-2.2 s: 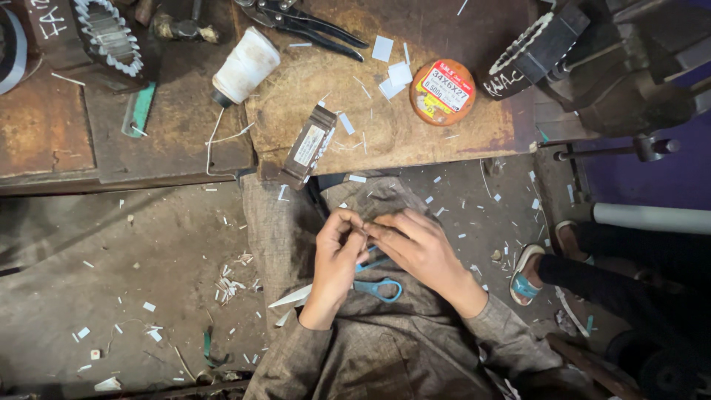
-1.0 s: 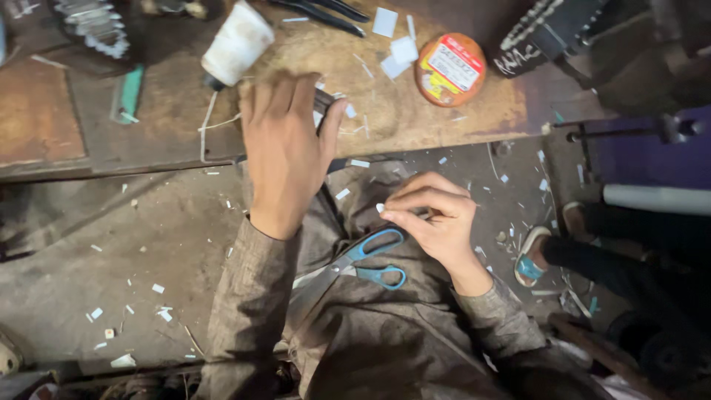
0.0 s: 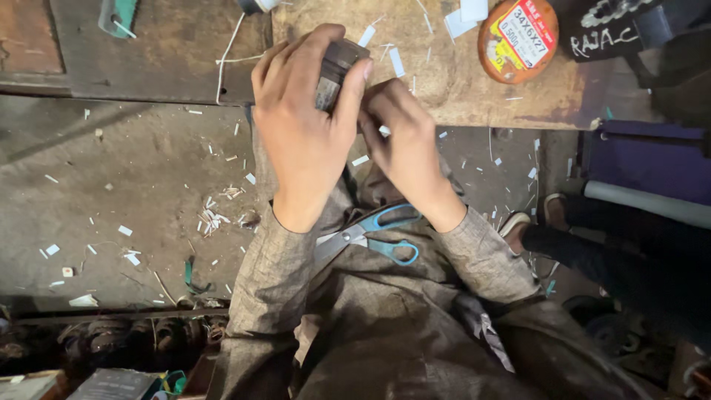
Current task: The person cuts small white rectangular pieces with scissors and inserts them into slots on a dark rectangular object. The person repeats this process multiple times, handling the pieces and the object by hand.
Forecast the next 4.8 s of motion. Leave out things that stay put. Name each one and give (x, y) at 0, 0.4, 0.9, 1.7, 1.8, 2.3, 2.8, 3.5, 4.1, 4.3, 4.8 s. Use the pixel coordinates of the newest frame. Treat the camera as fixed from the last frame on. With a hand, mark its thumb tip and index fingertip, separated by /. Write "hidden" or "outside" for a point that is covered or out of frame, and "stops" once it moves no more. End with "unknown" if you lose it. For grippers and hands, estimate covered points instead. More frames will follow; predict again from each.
dark slotted metal stator core: (337, 76) (350, 68) (326, 69) (329, 63) (327, 64) (327, 68) (358, 68) (360, 70) (363, 63) (357, 85) (357, 85)
small white paper piece: (353, 105) (358, 101) (364, 96) (360, 97) (357, 96) (351, 98) hidden hidden hidden hidden hidden
small white paper piece: (473, 9) (473, 9) (473, 9) (473, 9) (473, 9) (473, 9) (473, 9) (473, 9) (443, 20) (424, 68) (388, 190)
left hand: (367, 62)/(337, 31) (394, 53)/(365, 23) (363, 31)/(335, 7) (361, 36)/(329, 11) (357, 35)/(326, 8) (365, 32)/(335, 10) (398, 43)/(376, 9) (431, 63)/(408, 28) (432, 70)/(403, 18) (429, 108)/(412, 52) (390, 203)/(386, 191)
right hand: (363, 118)/(365, 105) (374, 119)/(372, 99) (363, 105)/(371, 88) (361, 107)/(368, 90) (362, 108)/(369, 92) (357, 102)/(365, 93) (372, 103)/(389, 97) (494, 19)/outside (452, 37)/(460, 12) (444, 79)/(452, 64) (396, 195)/(393, 187)

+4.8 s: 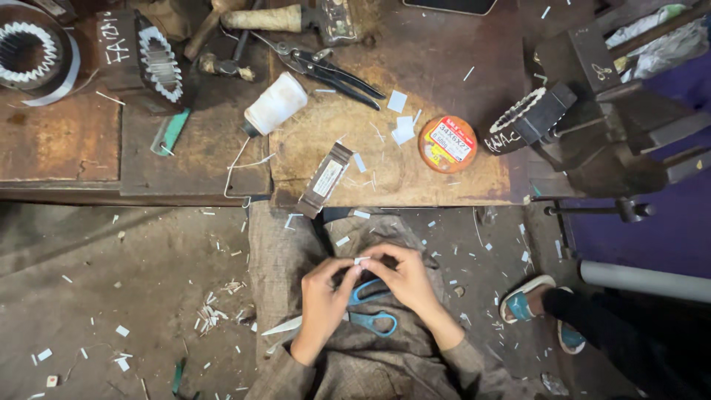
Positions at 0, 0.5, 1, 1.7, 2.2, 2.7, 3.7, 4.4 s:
blue-handled scissors: (344, 314) (344, 314) (336, 307) (346, 281) (349, 281) (352, 278) (382, 252) (383, 240)
small white paper piece: (361, 260) (342, 253) (255, 246) (291, 234) (295, 231) (302, 236) (334, 271) (358, 270)
left hand: (358, 268)/(355, 257) (338, 255)/(337, 250) (247, 251)/(251, 249) (285, 244)/(290, 241) (290, 241)/(294, 239) (299, 247)/(302, 245) (331, 277)/(328, 273) (351, 277)/(346, 273)
right hand: (364, 261)/(363, 256) (367, 278)/(365, 255) (378, 314)/(363, 297) (335, 323)/(345, 312) (339, 313)/(351, 308) (343, 308)/(354, 310) (357, 290)/(361, 269) (369, 279)/(377, 267)

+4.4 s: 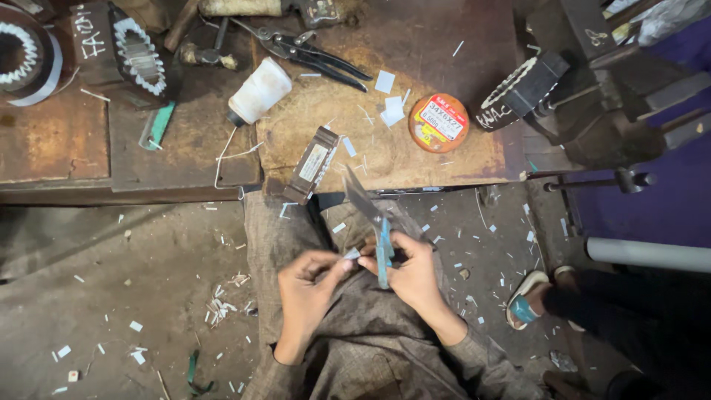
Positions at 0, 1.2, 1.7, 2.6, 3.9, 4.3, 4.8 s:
blue-handled scissors: (378, 224) (347, 282) (352, 280) (344, 275) (348, 283) (348, 281) (351, 291)
small white paper piece: (352, 254) (295, 250) (300, 253) (285, 247) (295, 252) (294, 252) (252, 251)
left hand: (344, 261)/(339, 258) (294, 254)/(294, 247) (296, 254)/(297, 250) (291, 248)/(287, 237) (301, 255)/(298, 249) (299, 255)/(298, 252) (259, 258)/(254, 246)
right hand: (363, 263)/(370, 250) (363, 327)/(366, 317) (372, 316)/(378, 313) (357, 317)/(360, 314) (362, 328)/(363, 315) (363, 321)/(366, 313) (367, 327)/(373, 308)

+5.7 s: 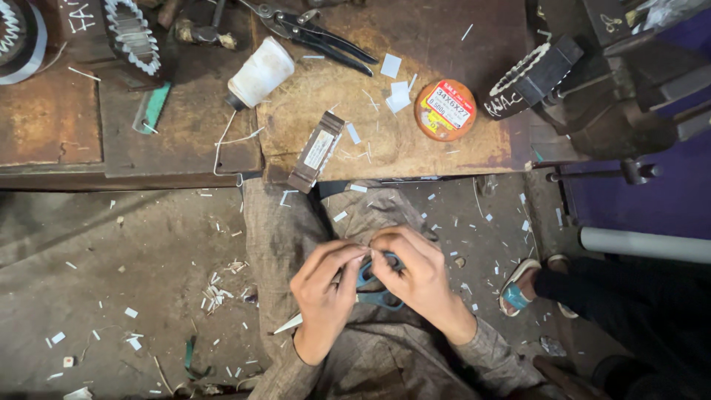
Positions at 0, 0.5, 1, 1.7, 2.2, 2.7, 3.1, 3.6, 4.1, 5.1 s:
dark slotted metal stator core: (317, 151) (317, 151) (317, 151) (317, 151) (329, 134) (324, 129) (290, 139) (296, 143) stops
small white paper piece: (368, 250) (366, 240) (365, 239) (366, 238) (383, 213) (355, 189) (319, 162) (314, 166) hidden hidden
left hand: (358, 253)/(358, 247) (353, 244)/(350, 239) (352, 242)/(351, 243) (360, 239)/(360, 238) (354, 142)/(321, 114) (343, 127)/(318, 96) (275, 128)/(261, 102) (290, 143)/(268, 117) stops
right hand: (374, 251)/(379, 244) (377, 242)/(383, 237) (374, 239)/(379, 234) (375, 248)/(374, 237) (387, 222)/(392, 210) (362, 196)/(368, 189) (327, 169)/(331, 160) (320, 166)/(324, 163) (326, 168)/(324, 160) (320, 169)/(326, 159)

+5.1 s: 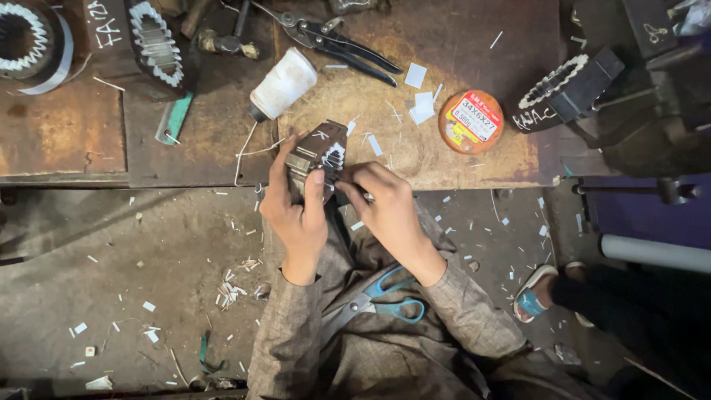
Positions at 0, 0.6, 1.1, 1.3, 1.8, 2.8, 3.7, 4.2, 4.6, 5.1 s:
dark slotted metal stator core: (318, 158) (315, 158) (316, 159) (315, 159) (320, 157) (316, 187) (327, 163) stops
small white paper piece: (423, 101) (423, 101) (423, 101) (423, 101) (423, 101) (423, 101) (423, 103) (407, 188) (376, 237) (372, 232)
left hand: (318, 168)/(290, 140) (308, 168)/(283, 137) (307, 165)/(284, 135) (304, 167)/(282, 138) (311, 174)/(294, 141) (305, 194)/(294, 178) (298, 173)/(305, 171) (353, 245)/(331, 237) (371, 242)/(366, 236) (368, 239)/(366, 230)
right hand: (343, 187)/(350, 176) (344, 187)/(351, 180) (340, 182)/(347, 176) (349, 176)/(359, 170) (344, 175)/(358, 176) (365, 173)/(369, 167) (429, 110)/(440, 97) (424, 189)/(430, 185) (393, 241)/(386, 233) (377, 237)/(378, 230)

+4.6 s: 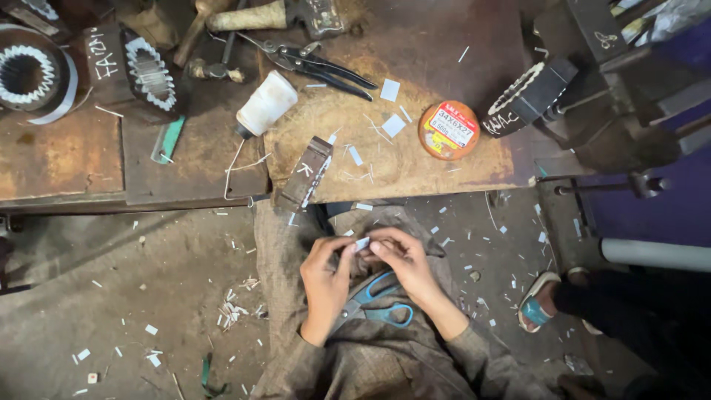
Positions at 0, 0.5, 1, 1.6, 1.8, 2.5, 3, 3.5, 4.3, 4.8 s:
blue-handled scissors: (351, 310) (351, 310) (351, 310) (351, 310) (351, 310) (351, 310) (336, 304) (340, 272) (335, 265) (337, 277)
small white paper piece: (362, 243) (358, 239) (366, 241) (356, 238) (355, 243) (322, 245) (217, 240) (282, 223) (290, 225) (303, 256)
left hand: (353, 246)/(348, 240) (352, 244)/(349, 235) (361, 239)/(353, 240) (356, 244)/(349, 236) (357, 246)/(348, 245) (318, 252)/(320, 249) (214, 250)/(217, 247) (268, 237)/(275, 233) (286, 238)/(289, 240) (304, 262)/(306, 262)
right hand: (376, 246)/(370, 238) (361, 242)/(362, 236) (373, 238)/(374, 234) (366, 241)/(364, 239) (365, 245)/(365, 242) (380, 301)/(373, 278) (371, 315)/(364, 298) (334, 314)/(339, 301) (336, 300)/(349, 299) (338, 306)/(350, 300)

